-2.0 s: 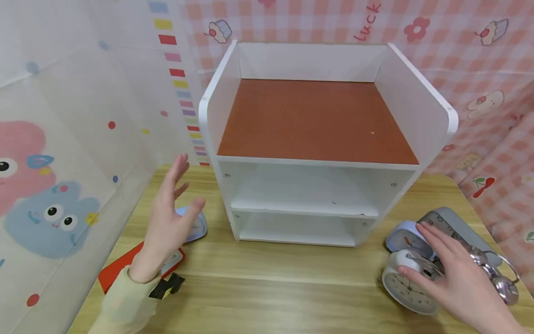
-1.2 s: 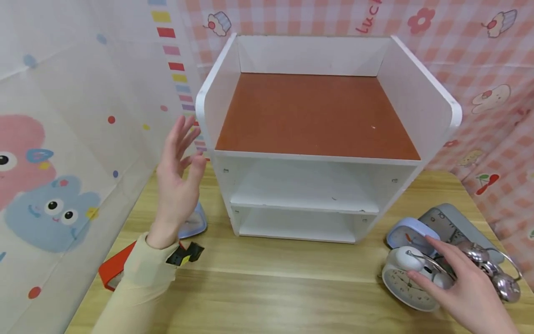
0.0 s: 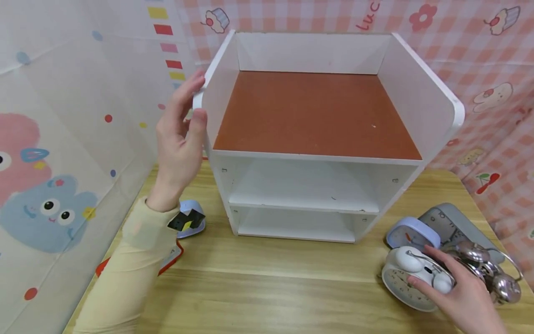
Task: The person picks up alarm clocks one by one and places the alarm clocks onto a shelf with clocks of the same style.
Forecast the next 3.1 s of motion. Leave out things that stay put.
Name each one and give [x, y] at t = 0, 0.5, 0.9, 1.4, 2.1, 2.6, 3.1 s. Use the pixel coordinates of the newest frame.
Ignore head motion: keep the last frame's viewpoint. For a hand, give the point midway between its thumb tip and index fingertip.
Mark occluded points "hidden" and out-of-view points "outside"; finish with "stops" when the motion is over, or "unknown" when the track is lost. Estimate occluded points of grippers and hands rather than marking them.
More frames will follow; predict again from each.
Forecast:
white twin-bell alarm clock: [412, 279] [412, 279] [411, 278] [408, 279] [401, 271] [391, 254] [376, 226]
right hand: [408, 257] [405, 257] [404, 257] [402, 259] [395, 254] [389, 244] [377, 217]

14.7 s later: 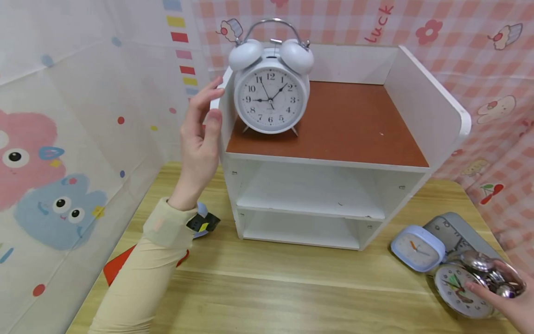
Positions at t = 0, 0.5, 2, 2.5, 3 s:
silver twin-bell alarm clock: [469, 287] [468, 286] [475, 264] [452, 248] [441, 232]
right hand: [473, 267] [457, 261] [479, 236] [457, 224] [444, 210]

